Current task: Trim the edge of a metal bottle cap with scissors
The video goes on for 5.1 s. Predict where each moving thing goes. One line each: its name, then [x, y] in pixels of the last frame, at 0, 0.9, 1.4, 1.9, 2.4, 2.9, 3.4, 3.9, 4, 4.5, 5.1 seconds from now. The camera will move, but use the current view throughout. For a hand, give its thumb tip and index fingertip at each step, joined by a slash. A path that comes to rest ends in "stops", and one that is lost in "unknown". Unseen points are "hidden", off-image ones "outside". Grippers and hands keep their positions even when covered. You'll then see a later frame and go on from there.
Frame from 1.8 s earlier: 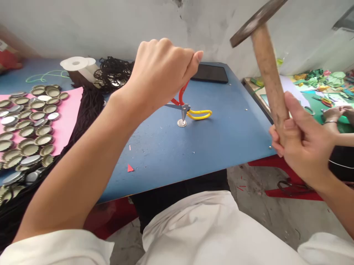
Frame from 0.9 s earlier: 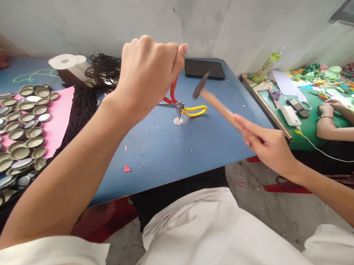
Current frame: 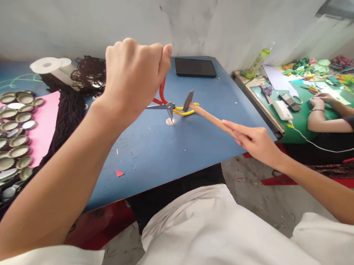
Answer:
wooden-handled hammer: [213, 120] [240, 113] stops
scissors with red and yellow handles: [169, 105] hidden hidden [193, 108] [190, 119] [192, 122] [190, 128] [188, 131] [188, 133] [187, 139] [187, 139]
metal bottle cap: [170, 122] hidden hidden [166, 104] [165, 103] [162, 98] [162, 103] [164, 108] [164, 110] [167, 118] [167, 121]
left hand: [161, 43]/[157, 74] [207, 84]/[187, 100] unknown
right hand: [238, 132]/[224, 121] [177, 113]/[179, 116] unknown

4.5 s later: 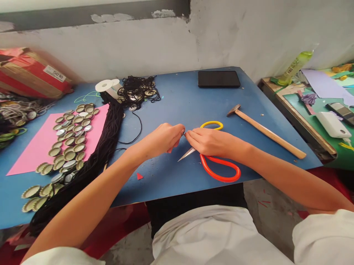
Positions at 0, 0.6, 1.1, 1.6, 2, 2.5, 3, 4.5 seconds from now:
scissors with red and yellow handles: [202, 152] [203, 152] [204, 140] [210, 134] [204, 142] stops
metal bottle cap: [184, 132] [184, 134] [181, 120] [181, 119] [181, 116] stops
left hand: [181, 134]/[177, 142] [182, 137]/[179, 144] [182, 122]/[185, 126] [182, 120]/[186, 123] [181, 116]/[185, 117] [183, 116]/[188, 114] [182, 120]/[188, 116] [183, 117]/[188, 116]
right hand: [196, 138]/[192, 139] [196, 138]/[193, 140] [198, 131]/[193, 137] [191, 128]/[201, 139] [196, 127]/[186, 123] [199, 125]/[186, 118] [199, 126]/[186, 120] [193, 126]/[184, 121]

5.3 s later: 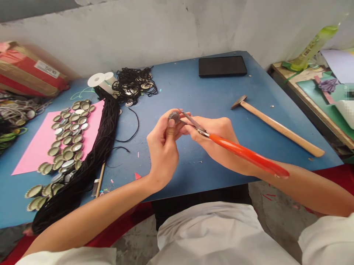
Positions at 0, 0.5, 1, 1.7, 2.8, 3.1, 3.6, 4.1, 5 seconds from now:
scissors with red and yellow handles: [213, 137] [217, 129] [219, 132] [215, 135] [202, 132] [201, 135] [200, 134] [199, 135] [203, 133]
metal bottle cap: [174, 118] [174, 119] [176, 112] [173, 119] [178, 106] [178, 112] [179, 110] [179, 113] [180, 109]
left hand: [176, 117]/[182, 114] [174, 120]/[181, 116] [173, 112]/[184, 108] [173, 117]/[182, 113] [175, 108]/[182, 104] [175, 111]/[184, 109] [174, 114]/[184, 110] [176, 113]/[183, 112] [179, 109]/[177, 113]
right hand: [186, 127]/[176, 130] [184, 126]/[174, 129] [190, 121]/[178, 125] [185, 127]/[179, 139] [192, 117]/[182, 109] [193, 120]/[181, 114] [195, 120]/[182, 114] [188, 125]/[181, 118] [188, 120]/[185, 121]

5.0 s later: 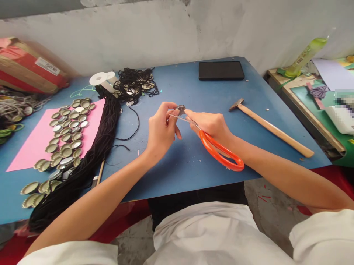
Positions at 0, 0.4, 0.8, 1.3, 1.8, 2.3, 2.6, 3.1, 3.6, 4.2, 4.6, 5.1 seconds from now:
scissors with red and yellow handles: [202, 132] [202, 134] [204, 128] [206, 126] [212, 124] [215, 122] [214, 108] [216, 110] [212, 106] [214, 114] [213, 119] [207, 130]
metal bottle cap: [181, 110] [180, 110] [180, 115] [181, 118] [180, 111] [181, 114] [180, 115] [182, 117] [181, 116] [181, 115] [180, 111] [180, 108]
left hand: [180, 109]/[178, 113] [182, 107]/[179, 123] [183, 111]/[182, 127] [186, 116]/[179, 132] [186, 108]/[182, 124] [186, 110]/[184, 126] [183, 110]/[184, 125] [184, 114]/[186, 126] [185, 110]/[185, 124] [185, 109]/[185, 124] [185, 105]/[184, 122] [188, 108]/[185, 117]
right hand: [188, 120]/[184, 121] [191, 120]/[184, 120] [186, 119]/[193, 131] [186, 119]/[193, 134] [188, 114]/[191, 124] [191, 116]/[208, 125] [186, 110]/[203, 121] [198, 123]/[204, 123] [185, 112]/[195, 117] [188, 115]/[188, 119] [189, 114]/[187, 121] [197, 116]/[181, 116]

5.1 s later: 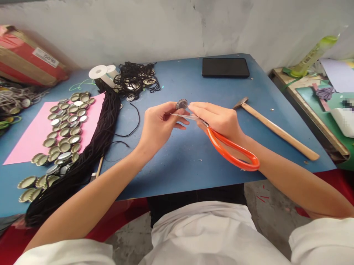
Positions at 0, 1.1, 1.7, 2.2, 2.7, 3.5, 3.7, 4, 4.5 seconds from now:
scissors with red and yellow handles: [210, 129] [210, 123] [214, 122] [214, 127] [214, 132] [213, 128] [213, 129] [213, 132] [213, 134]
metal bottle cap: [183, 105] [183, 113] [182, 106] [180, 104] [181, 105] [181, 107] [182, 106] [183, 106] [181, 110]
left hand: [191, 105]/[187, 114] [190, 110]/[185, 124] [189, 105]/[187, 118] [185, 103]/[184, 112] [180, 110]/[186, 102] [184, 110]/[187, 103] [185, 109]/[183, 102] [184, 107]/[180, 125] [179, 119]/[181, 131]
right hand: [200, 114]/[183, 113] [190, 115]/[191, 128] [190, 110]/[185, 117] [190, 114]/[189, 119] [192, 118]/[181, 114] [188, 114]/[184, 122] [188, 116]/[183, 118] [193, 118]/[186, 121] [194, 121]/[186, 124]

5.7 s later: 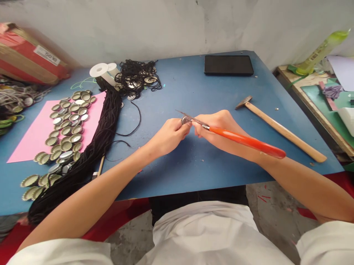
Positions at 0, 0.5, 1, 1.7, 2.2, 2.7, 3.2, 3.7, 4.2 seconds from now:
scissors with red and yellow handles: [212, 129] [210, 136] [210, 139] [208, 133] [215, 121] [211, 129] [205, 143] [207, 142] [216, 132]
metal bottle cap: [186, 121] [184, 115] [185, 114] [185, 118] [183, 115] [185, 114] [187, 118] [188, 117] [185, 110]
left hand: [190, 127]/[180, 135] [185, 124]/[180, 133] [183, 122]/[193, 110] [186, 123]/[192, 122] [187, 117]/[189, 115] [187, 122]/[191, 119] [181, 133]/[193, 123] [182, 128]/[193, 120] [184, 117]/[190, 109]
right hand: [195, 124]/[201, 137] [195, 126]/[195, 133] [197, 125]/[194, 129] [193, 126]/[197, 135] [189, 114]/[193, 134] [191, 121]/[201, 135] [202, 132]/[197, 136] [199, 128]/[197, 134] [191, 118]/[196, 133]

